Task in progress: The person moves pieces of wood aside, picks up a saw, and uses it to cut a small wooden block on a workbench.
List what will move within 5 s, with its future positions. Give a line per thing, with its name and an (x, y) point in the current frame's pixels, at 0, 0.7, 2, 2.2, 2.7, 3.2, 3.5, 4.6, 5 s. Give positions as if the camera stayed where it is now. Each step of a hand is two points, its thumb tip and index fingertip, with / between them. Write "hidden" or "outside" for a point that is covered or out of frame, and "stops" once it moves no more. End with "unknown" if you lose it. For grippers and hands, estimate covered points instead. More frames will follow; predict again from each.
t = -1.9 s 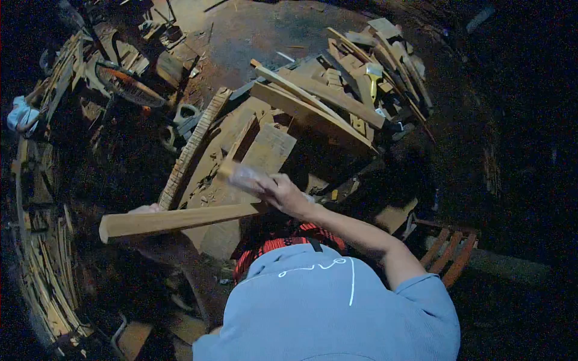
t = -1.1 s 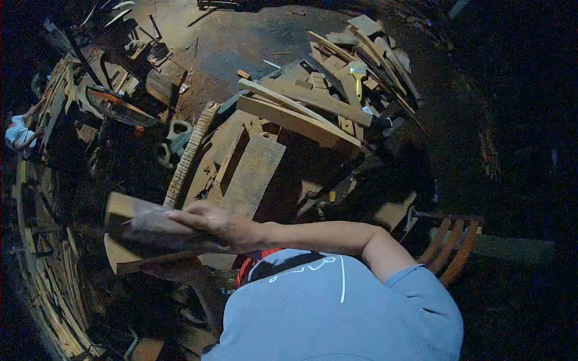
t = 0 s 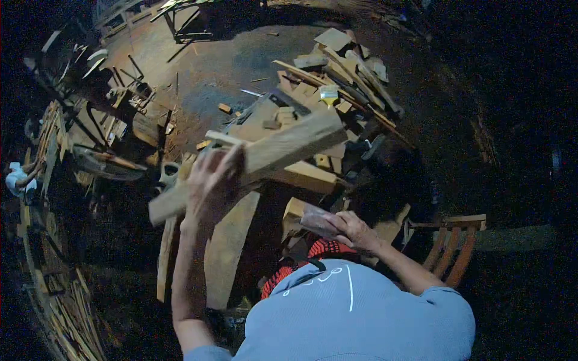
sandpaper-wrapped sanding block: (321, 222) (377, 154) (313, 131) (311, 142) (317, 153) (343, 89) (354, 90) (313, 112) (311, 123)
long grey-brown wooden beam: (253, 162) (295, 122) (282, 116) (282, 116) (282, 116) (282, 116) (282, 116) (282, 116) (281, 121)
bunch of light wooden planks: (298, 170) (298, 170) (266, 159) (269, 163) (277, 145) (307, 83) (315, 84) (309, 100) (309, 100)
rough notched wood strip: hidden hidden hidden hidden hidden (309, 108) (309, 108) (271, 138) (292, 128)
left hand: (250, 183)/(240, 145) (301, 126)/(311, 115) (282, 164)/(287, 171) (280, 166)/(285, 171) (283, 155)/(285, 151) (318, 81)/(315, 87) (319, 83)/(320, 94) (286, 145)/(271, 145) (296, 126)/(299, 131)
right hand: (336, 239)/(327, 216) (389, 165)/(382, 144) (311, 127)/(310, 129) (310, 136)/(307, 137) (320, 147)/(304, 147) (348, 82)/(330, 85) (347, 84)/(339, 87) (309, 106)/(305, 111) (307, 115)/(300, 119)

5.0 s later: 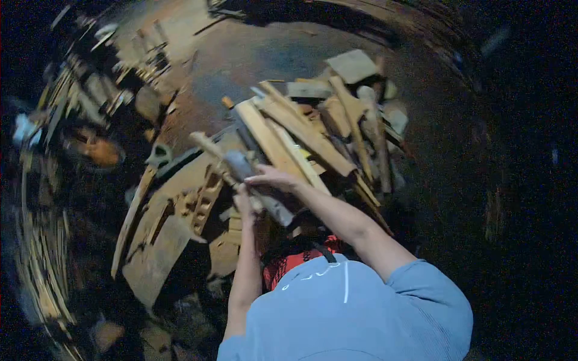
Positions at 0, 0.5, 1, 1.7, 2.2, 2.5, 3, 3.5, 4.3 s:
sandpaper-wrapped sanding block: (257, 187) (302, 155) (323, 148) (329, 131) (334, 136) stops
long grey-brown wooden beam: (230, 171) (279, 141) (305, 140) stops
rough notched wood strip: (237, 185) (268, 138) (299, 136) (293, 143) (292, 151) stops
left hand: (243, 183)/(249, 186) (276, 147)/(280, 150) (312, 142)/(298, 138) (306, 152)/(286, 147) (291, 185)/(284, 179) (237, 221)/(235, 219) (277, 212)/(276, 210) (285, 211)/(286, 212) (288, 210)/(289, 209)
right hand: (248, 182)/(250, 176) (295, 143)/(286, 132) (323, 137)/(327, 130) (321, 135)/(333, 118) (354, 181)/(352, 177) (349, 229)/(348, 227) (347, 233)/(343, 244) (347, 231)/(346, 243) (316, 238)/(321, 224)

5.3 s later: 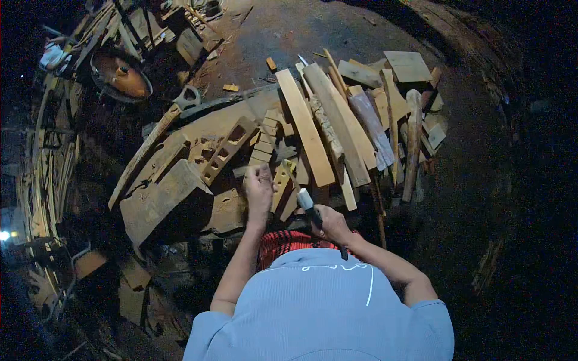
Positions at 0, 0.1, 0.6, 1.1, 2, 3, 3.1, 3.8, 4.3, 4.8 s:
hand saw with black and white handle: (289, 173) (271, 162) (251, 153) (293, 119) (236, 158) (418, 217) (427, 211) (434, 199) (436, 203) (431, 211)
rough round log: (413, 144) (413, 144) (413, 144) (413, 144) (413, 144) (413, 144) (414, 144) (415, 132) (379, 111) (386, 113)
left hand: (266, 166)/(267, 173) (260, 158)/(256, 173) (268, 162)/(267, 180) (317, 173)/(315, 183) (230, 195)/(235, 202) (421, 167)/(414, 155) (420, 155)/(407, 143) (426, 151)/(413, 142) (399, 117)/(383, 115) (399, 123)/(399, 111)
right hand: (311, 224)/(315, 206) (311, 224)/(313, 209) (320, 227)/(324, 209) (319, 219)/(345, 170) (267, 223)/(258, 191) (387, 252)/(384, 250) (401, 243)/(397, 238) (411, 233)/(407, 227) stops

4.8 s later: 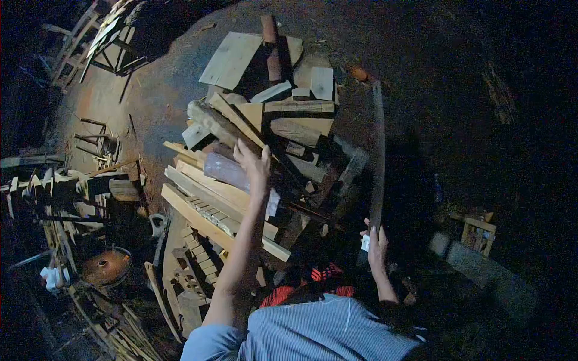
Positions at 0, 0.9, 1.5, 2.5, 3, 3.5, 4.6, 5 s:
hand saw with black and white handle: (378, 176) (399, 186) (331, 200) (184, 321) (191, 321) (200, 320) (189, 315) (214, 318)
rough round log: (242, 144) (230, 139) stops
small dark wooden block: (300, 108) (329, 110) (204, 278) (181, 332) (187, 318) stops
left hand: (255, 144)/(240, 140) (351, 109)/(355, 99) (176, 277)/(182, 261) (182, 335)/(178, 335) (182, 309)/(180, 308) stops
right hand: (374, 226)/(368, 220) (385, 240)/(388, 236) (345, 257)/(349, 233) (228, 344)/(218, 338) (230, 339)/(213, 334) (243, 343)/(231, 338) (230, 334)/(218, 328) (258, 344)/(247, 337)

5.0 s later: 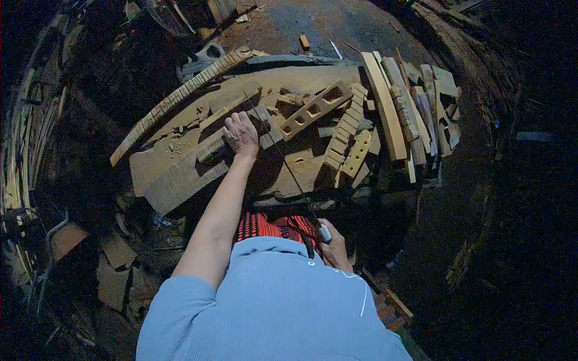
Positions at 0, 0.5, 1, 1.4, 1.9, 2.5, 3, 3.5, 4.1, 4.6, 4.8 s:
hand saw with black and white handle: (289, 169) (263, 123) (277, 149) (264, 127) (271, 137) (285, 164) (255, 111) (264, 127) (277, 148) (256, 113) (266, 130)
right hand: (318, 238)/(321, 220) (294, 189)/(293, 170) (311, 221)/(312, 201) (295, 202)/(297, 178) (302, 202)/(304, 186) (315, 237)/(319, 217) (284, 183)/(288, 160) (296, 195)/(298, 174) (312, 221)/(313, 202) (287, 173)/(289, 158) (296, 196)/(299, 180)

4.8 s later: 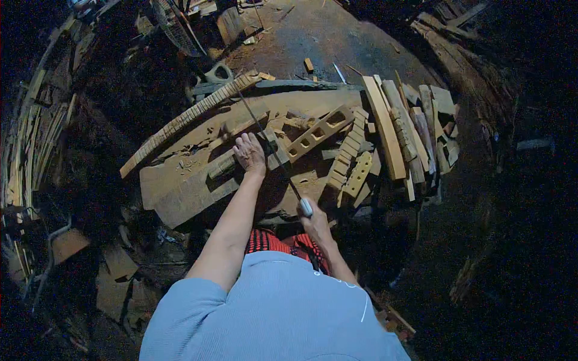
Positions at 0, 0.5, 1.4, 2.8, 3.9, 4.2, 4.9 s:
hand saw with black and white handle: (274, 152) (266, 133) (263, 134) (284, 169) stops
right hand: (301, 214)/(304, 199) (291, 189)/(294, 170) (291, 194)/(293, 176) (313, 243)/(315, 222) (309, 243)/(311, 224) (313, 246)/(313, 224) (311, 240)/(313, 220)

